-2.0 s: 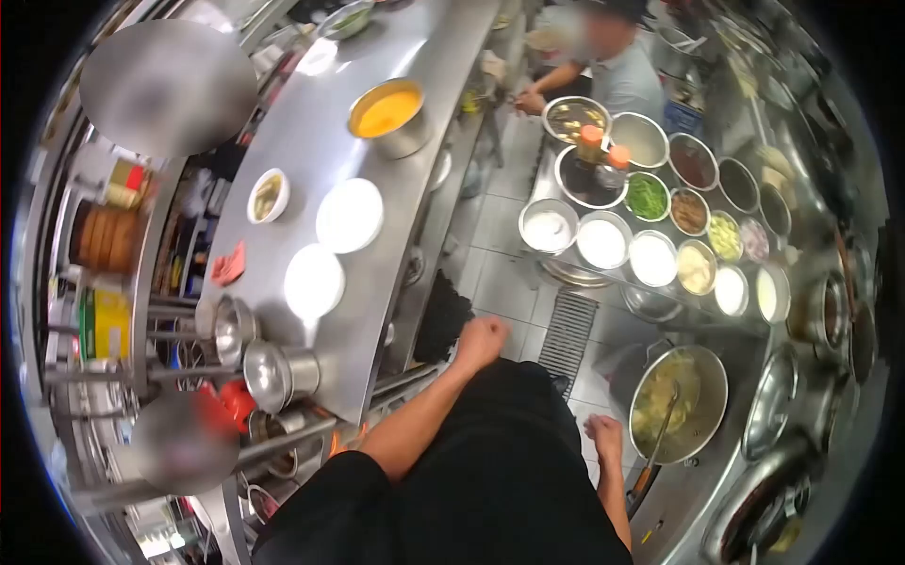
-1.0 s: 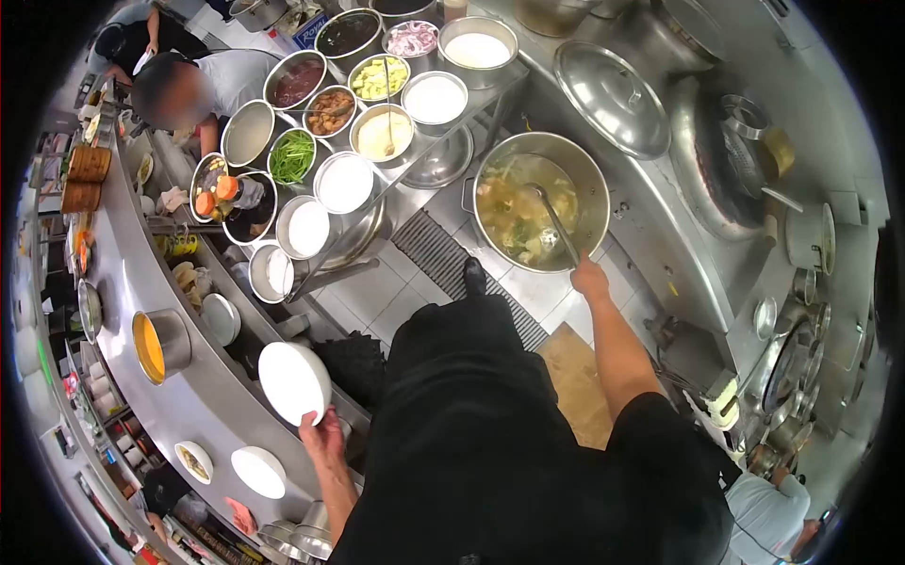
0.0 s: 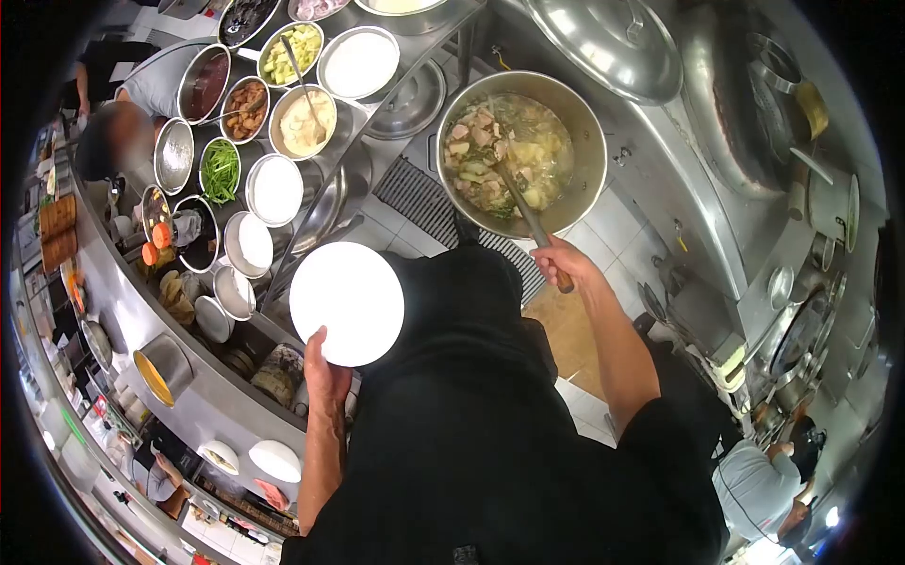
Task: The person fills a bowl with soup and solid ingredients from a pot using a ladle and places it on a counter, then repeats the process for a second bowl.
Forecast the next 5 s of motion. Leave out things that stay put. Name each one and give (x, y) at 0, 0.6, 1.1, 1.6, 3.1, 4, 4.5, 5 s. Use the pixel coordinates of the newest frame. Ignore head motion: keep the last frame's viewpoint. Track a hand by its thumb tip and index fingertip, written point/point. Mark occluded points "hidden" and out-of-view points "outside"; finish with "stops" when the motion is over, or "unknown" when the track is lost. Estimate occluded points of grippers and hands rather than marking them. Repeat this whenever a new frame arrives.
white bowl: (346, 302) (359, 292) (363, 295) (363, 299) (367, 289) stops
long metal ladle: (529, 216) (555, 199) (570, 195) (582, 213) (572, 204) (528, 206) (518, 234) (514, 232)
left hand: (321, 329)/(333, 315) (334, 318)/(344, 304) (337, 323)/(347, 307) (338, 328)/(346, 311) (341, 321)/(350, 305) stops
right hand: (532, 252)/(531, 239) (556, 267)/(560, 236) (576, 273)/(587, 239) (579, 275)/(597, 246) (575, 253)/(576, 237) (544, 264)/(546, 239) (536, 253)/(526, 245) (534, 266)/(528, 254)

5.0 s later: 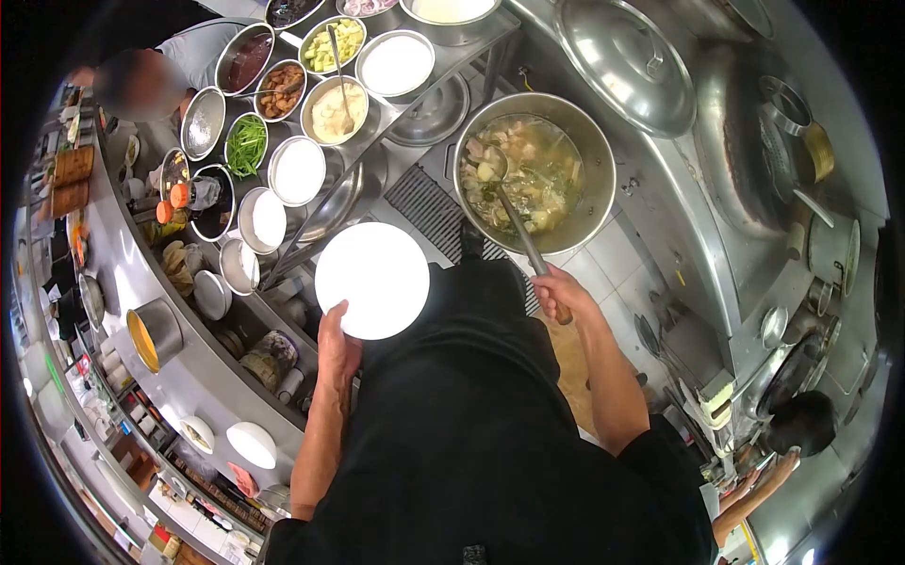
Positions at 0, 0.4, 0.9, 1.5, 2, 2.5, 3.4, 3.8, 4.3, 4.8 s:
white bowl: (372, 280) (373, 278) (392, 255) (447, 185) (545, 180) (554, 178) (422, 208) (412, 215) (399, 224) (387, 234)
long metal ladle: (522, 233) (528, 242) (537, 252) (594, 324) (597, 342) (587, 320) (568, 270) (524, 241) (522, 229) (539, 246)
left hand: (342, 302)/(351, 290) (344, 300)/(355, 290) (347, 263)/(363, 250) (412, 178)/(414, 165) (511, 160)/(521, 152) (503, 154)/(525, 152) (370, 203)/(401, 190) unknown
right hand: (534, 278)/(530, 268) (545, 294)/(536, 279) (555, 329)/(544, 303) (578, 454)/(575, 409) (568, 479)/(572, 429) (551, 446)/(587, 405) (550, 351)/(567, 320) (520, 301)/(537, 270) (529, 277)/(538, 252) (554, 306)/(557, 278)

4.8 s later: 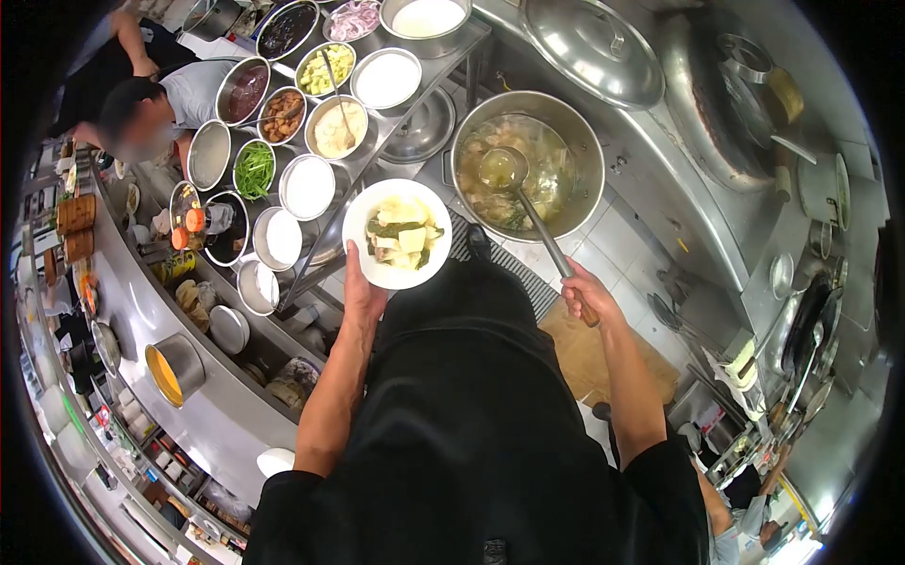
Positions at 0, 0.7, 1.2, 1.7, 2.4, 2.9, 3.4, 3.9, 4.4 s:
white bowl: (397, 233) (421, 201) (464, 159) (449, 168) (429, 180) (396, 223) (393, 216) (395, 219) hidden
long metal ladle: (540, 229) (574, 250) (582, 249) (595, 240) (578, 240) (559, 224) (569, 222) (543, 215) (555, 228)
left hand: (350, 240)/(373, 226) (377, 204)/(401, 195) (418, 156)/(444, 151) unknown
right hand: (564, 281)/(562, 258) (605, 337)/(601, 300) (609, 373)/(613, 319) (606, 374)/(622, 319) (606, 307)/(608, 267) (579, 256)/(578, 233) (593, 265)/(591, 240) (558, 244)/(553, 228) (585, 261)/(577, 241)

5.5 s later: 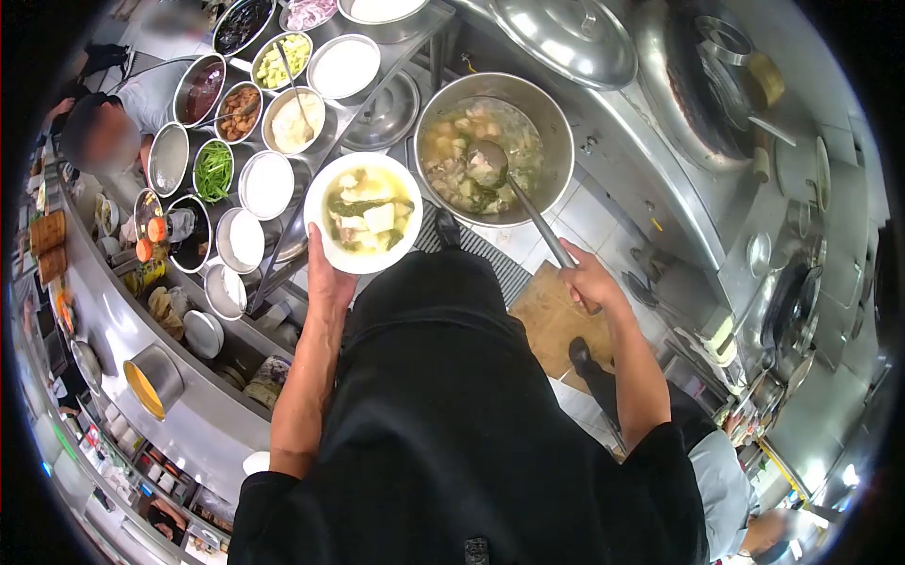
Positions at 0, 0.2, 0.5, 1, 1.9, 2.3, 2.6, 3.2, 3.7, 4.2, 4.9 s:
long metal ladle: (534, 216) (536, 215) (534, 215) (529, 211) (536, 224) (537, 225) (537, 218) (493, 197) (519, 225) (523, 225) (538, 228)
right hand: (560, 277)/(562, 244) (562, 275)/(563, 242) (564, 278)/(564, 240) (559, 279)/(559, 238) (572, 280)/(567, 254) (559, 293)/(560, 257) (554, 286)/(558, 249) (507, 246)/(515, 220) (551, 283)/(546, 259) (540, 293)/(544, 261) (567, 313)/(566, 279)

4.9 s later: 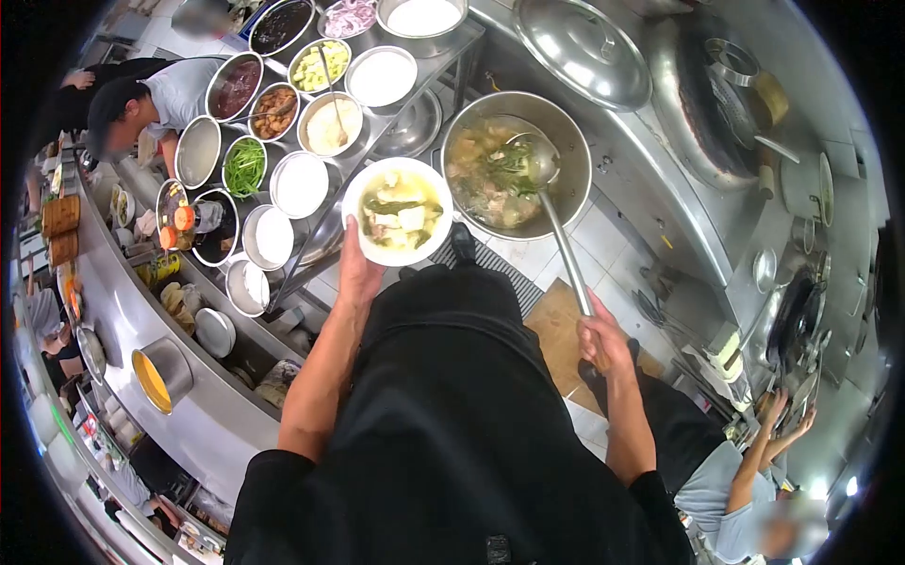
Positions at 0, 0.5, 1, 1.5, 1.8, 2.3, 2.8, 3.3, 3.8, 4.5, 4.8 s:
white bowl: (397, 212) (445, 167) (484, 143) (484, 141) (481, 144) (432, 177) (252, 351) (228, 428) stops
white bowl: (267, 467) (267, 467) (267, 467) (267, 467) (267, 467) (267, 467) (267, 467) (267, 467) (267, 467) (288, 490) (283, 448)
long metal ladle: (560, 240) (610, 239) (568, 228) (587, 218) (619, 219) (552, 234) (526, 210) (514, 204) (507, 217) (496, 184) (505, 193)
left hand: (351, 217)/(375, 205) (402, 162)/(423, 160) (438, 131)/(456, 131) (436, 132)/(458, 132) (432, 138)/(458, 136) (367, 185)/(400, 168) (244, 393)/(247, 360) (243, 451)/(242, 432) (280, 469)/(283, 438) (309, 480)/(303, 471) (314, 457)/(311, 449)
right hand: (586, 320)/(584, 289) (640, 379)/(638, 325) (596, 366)/(604, 310) (593, 360)/(611, 310) (612, 362)/(629, 314) (575, 312)/(579, 276) (566, 272)/(565, 238) (557, 257)/(553, 230) (544, 267)/(541, 235) (514, 227)/(515, 199) (514, 219)/(520, 196)

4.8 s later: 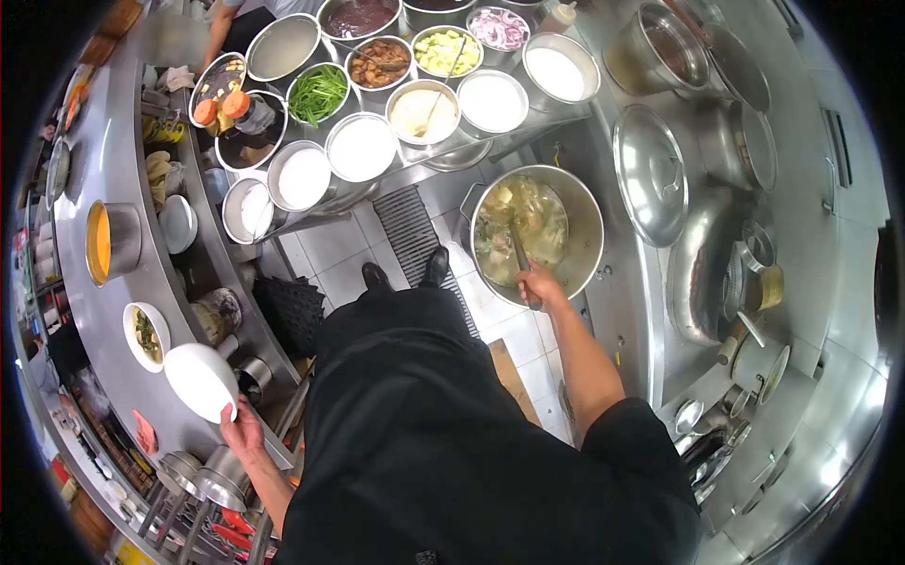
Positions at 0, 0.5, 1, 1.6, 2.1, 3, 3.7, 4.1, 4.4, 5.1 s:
white bowl: (201, 381) (279, 313) (326, 281) (366, 268) (412, 245) (539, 223) (486, 222) (404, 257) (388, 269) (397, 262)
long metal ladle: (519, 250) (521, 268) (525, 275) (530, 279) (547, 294) (566, 321) (582, 324) (549, 284) (540, 260) (521, 258)
left hand: (227, 404)/(226, 393) (282, 343)/(283, 331) (308, 309)/(314, 301) (330, 275)/(340, 270) (371, 231)/(380, 226) (504, 189)/(508, 190) (443, 193)/(461, 196) (358, 242)/(378, 235) (339, 260)/(359, 250) (347, 252)/(362, 243)
right hand: (516, 277)/(528, 259) (530, 305)/(533, 287) (528, 326)/(532, 301) (521, 341)/(532, 313) (543, 360)/(548, 333) (539, 432)/(565, 391) (553, 406)/(578, 374) (531, 330)/(549, 308) (520, 289)/(535, 275) (512, 287)/(515, 292)

